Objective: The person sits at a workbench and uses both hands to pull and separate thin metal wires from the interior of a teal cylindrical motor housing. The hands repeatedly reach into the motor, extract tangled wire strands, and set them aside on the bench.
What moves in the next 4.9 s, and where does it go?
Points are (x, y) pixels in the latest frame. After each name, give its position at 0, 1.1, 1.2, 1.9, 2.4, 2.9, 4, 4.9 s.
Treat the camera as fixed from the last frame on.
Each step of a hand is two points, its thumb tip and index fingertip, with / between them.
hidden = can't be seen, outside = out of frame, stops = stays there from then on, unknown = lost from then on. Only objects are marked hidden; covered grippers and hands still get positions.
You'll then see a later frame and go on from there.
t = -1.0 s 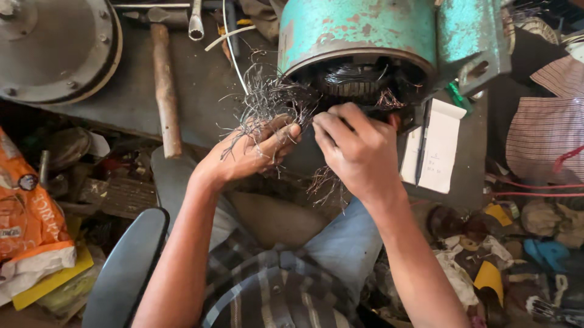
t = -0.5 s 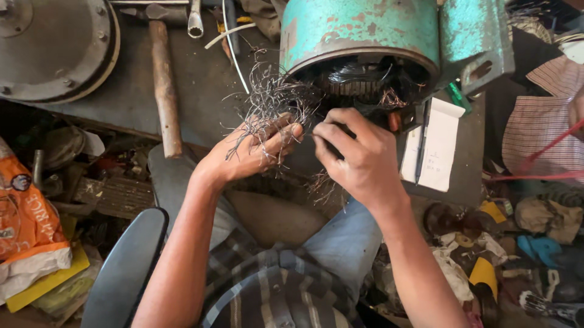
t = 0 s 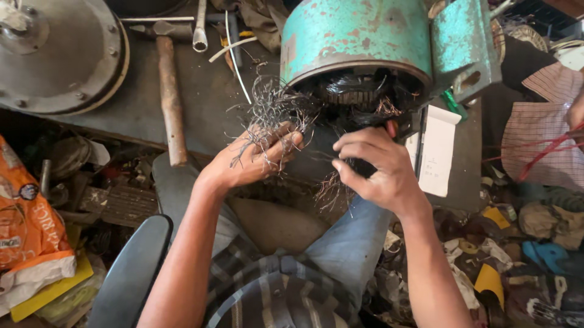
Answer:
left hand: (296, 140)/(290, 141) (299, 140)/(293, 152) (297, 138)/(291, 151) (299, 136)/(291, 147) (300, 141)/(291, 151) (296, 141)/(294, 146) (297, 139)/(283, 159) (297, 139)/(289, 155)
right hand: (337, 165)/(344, 157) (359, 185)/(350, 186) (352, 200)/(347, 183) (334, 141)/(337, 132) (342, 167)/(348, 162) (321, 152)/(328, 141) (362, 196)/(343, 174) (325, 138)/(325, 134)

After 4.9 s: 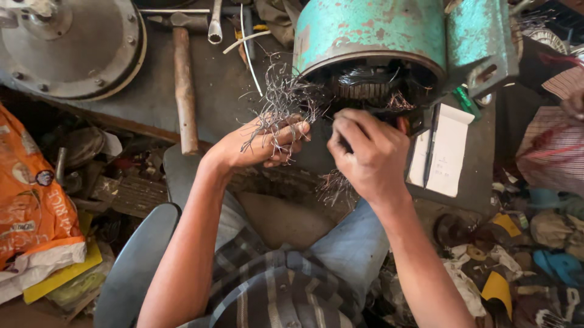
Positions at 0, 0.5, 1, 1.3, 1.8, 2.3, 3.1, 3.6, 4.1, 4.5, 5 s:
dark copper wire bundle: (336, 188) (336, 188) (332, 177) (346, 181) (351, 184) (338, 180) stops
left hand: (307, 127)/(299, 144) (311, 129)/(308, 152) (327, 146)/(302, 133) (331, 145)/(326, 124) (330, 151)/(326, 135) (334, 163)/(317, 144) (315, 149)/(316, 149) (316, 146)/(315, 146) (305, 142)/(309, 135) (320, 132)/(309, 131) (317, 134)/(319, 150)
right hand: (335, 127)/(336, 122) (324, 153)/(331, 142) (335, 187)/(342, 180) (340, 186)/(346, 176) (343, 185)/(349, 178) (347, 166)/(352, 167) (340, 140)/(336, 147) (351, 138)/(345, 143) (356, 144)/(355, 137) (358, 143)/(363, 134) (331, 136)/(333, 126)

